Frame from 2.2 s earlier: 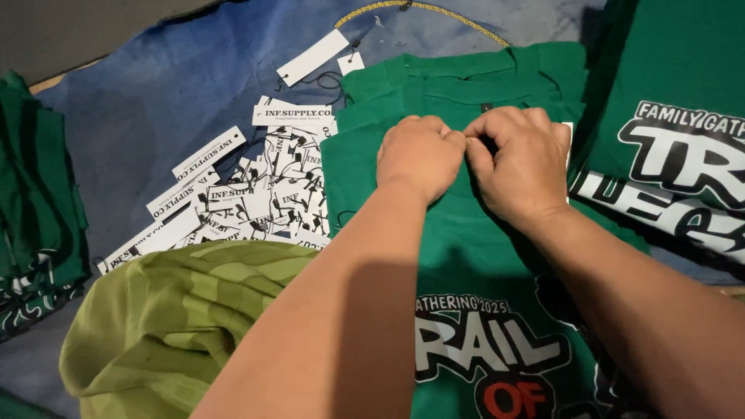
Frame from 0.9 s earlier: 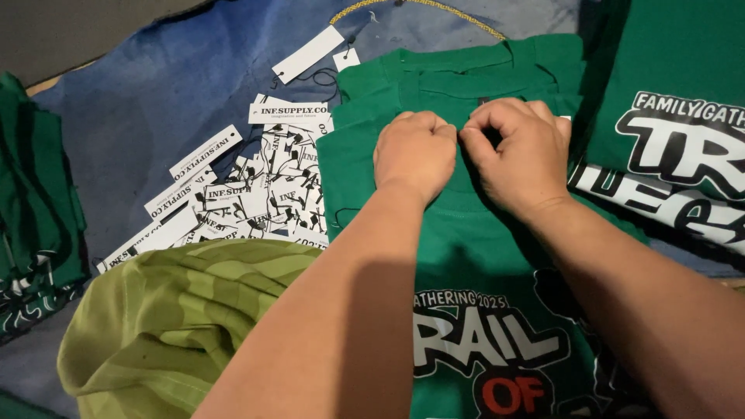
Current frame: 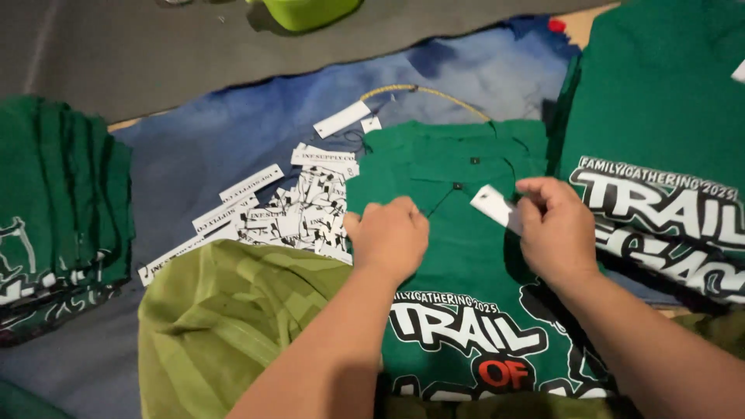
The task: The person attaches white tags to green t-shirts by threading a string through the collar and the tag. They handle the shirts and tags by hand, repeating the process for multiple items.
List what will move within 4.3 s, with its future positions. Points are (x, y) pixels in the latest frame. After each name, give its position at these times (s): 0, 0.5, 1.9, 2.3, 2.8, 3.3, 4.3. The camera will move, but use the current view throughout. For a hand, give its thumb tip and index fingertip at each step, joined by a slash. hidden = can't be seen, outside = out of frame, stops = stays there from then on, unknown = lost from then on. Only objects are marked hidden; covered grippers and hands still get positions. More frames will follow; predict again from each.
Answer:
white hang tag: (498, 209) (502, 215) (473, 225) (472, 222) (473, 219) (477, 207) (468, 204)
black string with small fastener: (440, 204) (438, 224) hidden hidden hidden hidden hidden
left hand: (416, 214)/(413, 228) (402, 238)/(409, 250) (443, 271)/(457, 258) (445, 273)/(460, 259) (445, 269)/(451, 263) (432, 229)/(454, 226) (444, 237)/(455, 235)
right hand: (527, 205)/(517, 191) (522, 232)/(517, 212) (482, 230)/(478, 222) (480, 238)/(478, 227) (477, 236)/(479, 228) (480, 213)/(484, 206) (478, 225)/(480, 230)

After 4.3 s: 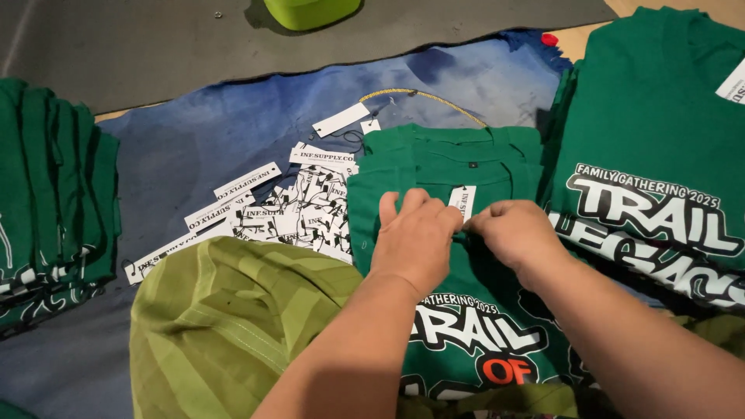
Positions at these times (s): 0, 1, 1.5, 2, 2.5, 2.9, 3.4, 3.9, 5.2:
green printed t-shirt: (468, 285) (464, 280) (466, 274) (471, 296) (483, 288) (479, 281) (479, 277) (629, 177) (694, 158)
white hang tag: (462, 204) (454, 202) (454, 202) (463, 221) (433, 209) (434, 204) (437, 202) (608, 88) outside
black string with small fastener: hidden (411, 255) (411, 255) (403, 258) (394, 256) (400, 240) (409, 235) (544, 133) (673, 101)
left hand: (441, 233)/(452, 231) (401, 185)/(410, 157) (405, 182)/(404, 185) (373, 217)/(374, 206) (394, 241)/(363, 235) (375, 241)/(374, 232) (395, 242)/(394, 237) (533, 157)/(522, 93) (633, 244)/(613, 176)
right hand: (473, 223)/(473, 229) (497, 187)/(470, 156) (504, 185)/(502, 182) (529, 217)/(516, 207) (505, 241)/(498, 206) (482, 217)/(509, 221) (506, 254)/(508, 252) (712, 165)/(711, 142) (662, 193)/(714, 154)

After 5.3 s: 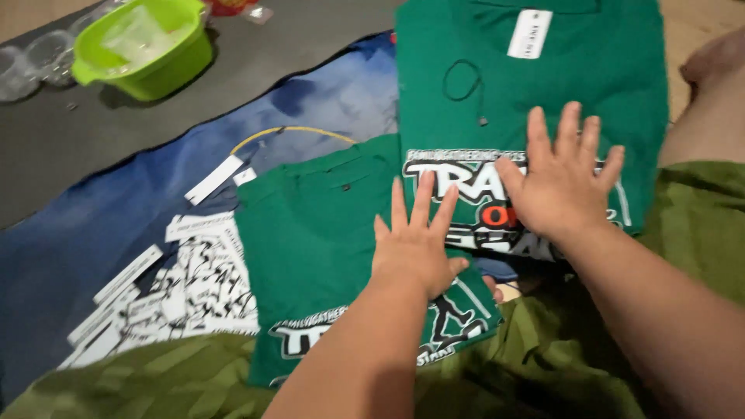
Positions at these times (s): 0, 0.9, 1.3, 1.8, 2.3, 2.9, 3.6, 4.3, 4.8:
green printed t-shirt: (349, 262) (354, 255) (358, 253) (367, 260) (361, 304) (365, 294) (370, 304) stops
white hang tag: hidden hidden hidden hidden hidden hidden (225, 267) (296, 274) (291, 295)
left hand: (462, 263)/(450, 186) (381, 387)/(378, 302) (386, 321)/(382, 304) (349, 318)/(368, 311) (354, 297)/(330, 313) (264, 262)/(239, 255) (187, 244)/(171, 229) (348, 294)/(344, 249) (356, 289)/(349, 277)
right hand: (505, 160)/(543, 115) (409, 383)/(380, 288) (397, 330)/(387, 294) (402, 299)/(406, 313) (377, 322)/(393, 351) (370, 301)/(364, 267) (365, 297)/(363, 268) (380, 224)/(367, 232) (371, 286)/(352, 253)

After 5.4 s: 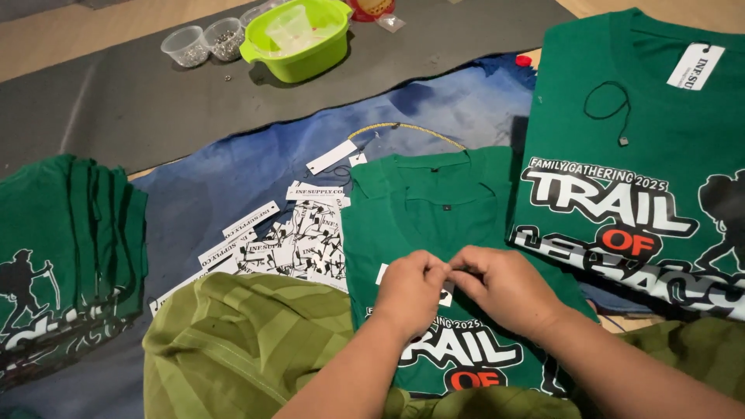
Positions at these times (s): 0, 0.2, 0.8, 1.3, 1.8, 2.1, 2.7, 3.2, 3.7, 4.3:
left hand: (441, 272)/(442, 280) (444, 268)/(442, 279) (449, 273)/(457, 270) (422, 208)/(426, 201) (431, 205)/(428, 197) (434, 204)/(429, 197) (429, 199)/(431, 196) (431, 206)/(429, 207) (432, 202)/(435, 203) (431, 203)/(435, 202)
right hand: (458, 280)/(453, 274) (457, 276)/(450, 273) (469, 272)/(471, 273) (459, 207)/(457, 209) (453, 203)/(452, 202) (452, 204)/(451, 202) (451, 203)/(452, 202) (453, 210)/(451, 208) (452, 205)/(449, 203) (450, 205)/(447, 202)

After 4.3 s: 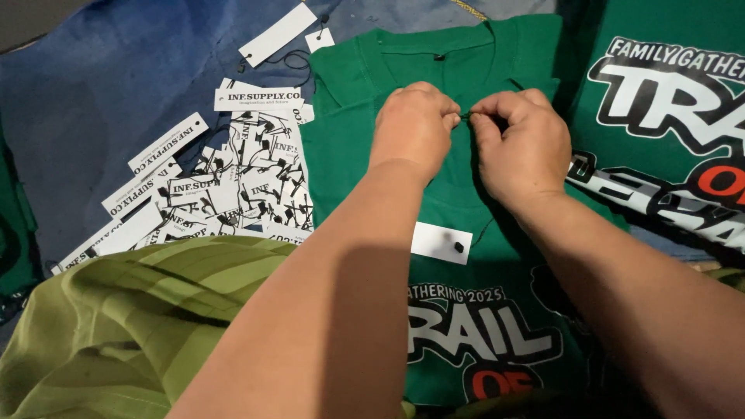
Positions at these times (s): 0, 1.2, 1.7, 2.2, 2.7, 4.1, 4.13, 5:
left hand: (450, 115)/(454, 112) (448, 113)/(454, 115) (449, 117)/(450, 119) (445, 112)/(451, 122) (446, 115)/(455, 118) (440, 118)/(451, 128) (441, 119)/(451, 126) (442, 128)/(446, 126)

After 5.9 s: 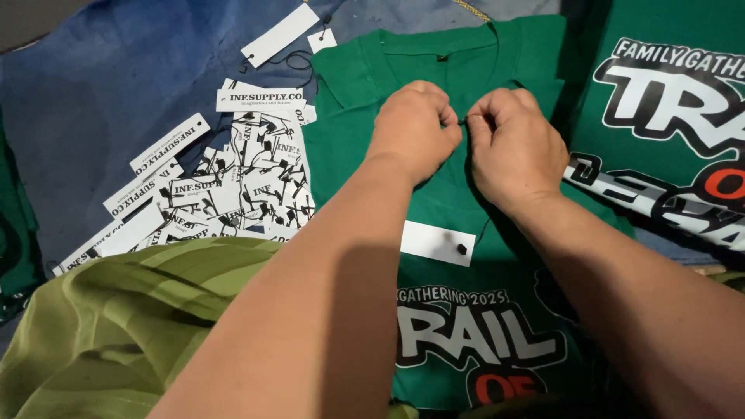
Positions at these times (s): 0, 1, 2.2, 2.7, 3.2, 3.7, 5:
white hang tag: (436, 243) (436, 243) (436, 243) (436, 243) (436, 243) (431, 222) (449, 161)
left hand: (449, 122)/(448, 131) (446, 110)/(448, 124) (453, 117)/(454, 130) (447, 108)/(448, 123) (447, 108)/(445, 121) (453, 98)/(460, 100) (369, 156)/(376, 156)
right hand: (478, 121)/(475, 126) (474, 121)/(473, 127) (479, 118)/(478, 120) (473, 118)/(475, 121) (482, 113)/(482, 117) (493, 109)/(487, 108) (462, 147)/(498, 152)

